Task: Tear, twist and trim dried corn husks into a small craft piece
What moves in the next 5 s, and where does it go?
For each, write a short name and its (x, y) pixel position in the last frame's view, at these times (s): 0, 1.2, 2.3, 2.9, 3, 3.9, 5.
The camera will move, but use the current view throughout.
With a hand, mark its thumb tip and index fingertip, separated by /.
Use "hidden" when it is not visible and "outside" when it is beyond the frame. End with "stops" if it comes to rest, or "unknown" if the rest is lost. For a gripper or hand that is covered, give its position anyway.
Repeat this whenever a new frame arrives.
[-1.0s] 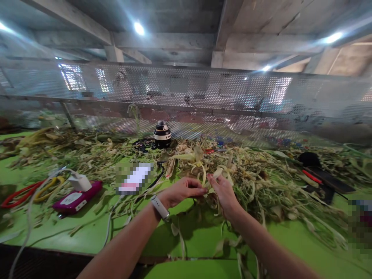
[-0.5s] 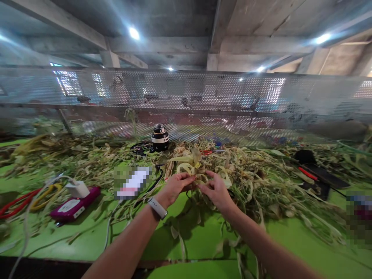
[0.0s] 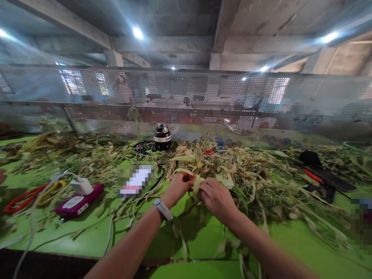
pale green corn husk strip: (197, 184) (203, 184) (201, 181) (207, 182) (207, 181) (205, 177) (205, 177)
left hand: (200, 183)/(196, 180) (205, 189)/(204, 186) (206, 189)/(203, 178) (204, 183)/(198, 175) (204, 183)/(199, 174) (200, 178)/(194, 169) (205, 182)/(203, 173)
right hand: (200, 191)/(198, 193) (207, 179)/(206, 182) (202, 182)/(206, 185) (206, 178)/(206, 180) (207, 177)/(207, 180) (205, 176)/(207, 175) (210, 177)/(207, 178)

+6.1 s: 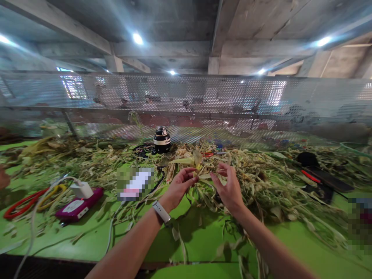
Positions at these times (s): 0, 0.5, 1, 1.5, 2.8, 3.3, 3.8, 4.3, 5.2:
pale green corn husk strip: (203, 177) (204, 178) (205, 178) (205, 181) (203, 183) (201, 184) (202, 185) (202, 185) (205, 186)
left hand: (198, 179)/(196, 170) (199, 179)/(195, 170) (199, 180)/(195, 175) (202, 184)/(197, 179) (203, 185)/(201, 186) (201, 180)/(198, 183) (201, 181)/(199, 183) (202, 183)/(198, 180) (205, 192)/(207, 180)
right hand: (213, 174)/(217, 165) (209, 176)/(210, 183) (210, 181)/(210, 178) (212, 178)/(212, 184) (205, 180)/(206, 185) stops

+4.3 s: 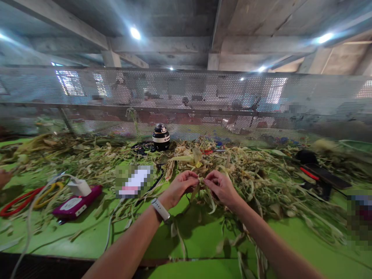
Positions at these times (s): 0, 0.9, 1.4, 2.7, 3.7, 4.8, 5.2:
pale green corn husk strip: (202, 183) (205, 184) (205, 185) (203, 183) (201, 180) (195, 178) (200, 177)
left hand: (201, 181)/(198, 178) (205, 190)/(206, 177) (207, 186)/(205, 187) (202, 180)/(200, 182) (199, 176)/(197, 175) (200, 176)/(197, 167) (201, 177)/(198, 168)
right hand: (203, 181)/(207, 182) (204, 180)/(206, 185) (205, 179)/(205, 182) (206, 177)/(208, 184) (206, 179)/(206, 184) (191, 200)/(197, 202) (203, 177)/(208, 189)

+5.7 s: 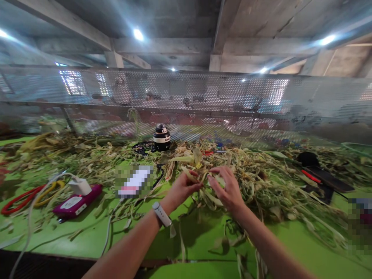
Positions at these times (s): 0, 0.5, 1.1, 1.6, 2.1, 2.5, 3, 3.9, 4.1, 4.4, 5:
pale green corn husk strip: (203, 181) (201, 182) (202, 182) (201, 182) (196, 172) (194, 173) (196, 176) (199, 174) (200, 174) (198, 178) (194, 175)
left hand: (204, 185)/(199, 178) (212, 197)/(207, 183) (206, 185)/(206, 182) (207, 188)/(205, 184) (194, 172)/(192, 162) (193, 169)/(192, 163) (199, 176)/(195, 169) (194, 176)/(193, 174) (195, 175)/(195, 176) (198, 173)/(199, 182) (194, 174)/(192, 175)
right hand: (208, 179)/(207, 179) (200, 183)/(201, 184) (206, 180)/(211, 191) (207, 177)/(213, 185) (194, 190)/(197, 194) (198, 184)/(202, 194) (195, 195)/(195, 200) (206, 177)/(207, 176) (205, 177)/(206, 176) (201, 181)/(201, 179) (198, 192)/(197, 197)

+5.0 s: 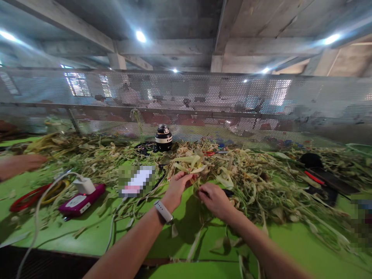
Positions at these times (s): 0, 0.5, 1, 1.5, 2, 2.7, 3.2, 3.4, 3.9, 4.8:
pale green corn husk strip: (195, 175) (201, 174) (202, 175) (201, 177) (202, 177) (203, 178) (204, 181) (205, 181) (207, 181) (199, 184)
left hand: (196, 174)/(194, 175) (203, 180)/(203, 177) (202, 180)/(198, 171) (202, 179)/(202, 180) (204, 181)/(203, 177) (206, 189)/(206, 188) (205, 189)/(203, 184) (206, 191)/(207, 186) (208, 188)/(206, 185) (199, 178)/(195, 175)
right hand: (200, 192)/(199, 198) (207, 179)/(205, 183) (207, 179)/(208, 182) (206, 179)/(208, 182) (206, 178)/(209, 174) (207, 181)/(205, 180) (207, 181)/(206, 185) (206, 181)/(205, 185) (206, 178)/(207, 182) (203, 191)/(195, 185)

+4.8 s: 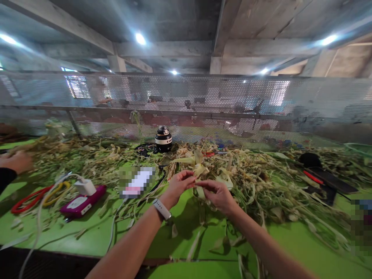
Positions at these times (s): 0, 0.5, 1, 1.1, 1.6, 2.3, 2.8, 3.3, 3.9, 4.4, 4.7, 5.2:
pale green corn husk strip: (199, 184) (204, 186) (207, 183) (206, 183) (206, 181) (206, 178) (204, 179) (203, 179) (205, 184) (203, 186) (203, 186) (205, 189)
left hand: (199, 179)/(195, 176) (202, 186)/(201, 183) (202, 184)/(201, 181) (203, 184)/(201, 180) (202, 182)/(202, 178) (202, 182)/(202, 177) (200, 179)/(198, 174) (201, 180)/(193, 177) (204, 185)/(198, 180) (204, 188)/(199, 183) (204, 192)/(202, 185) (208, 195)/(207, 195)
right hand: (202, 191)/(194, 185) (208, 185)/(199, 181) (213, 185)/(204, 180) (214, 184)/(205, 180) (212, 182)/(206, 179) (210, 176)/(211, 182) (206, 182)/(210, 187) (207, 182)/(205, 180) (208, 186)/(213, 193) (204, 185)/(208, 189) (204, 184)/(207, 185) (205, 184)/(206, 185)

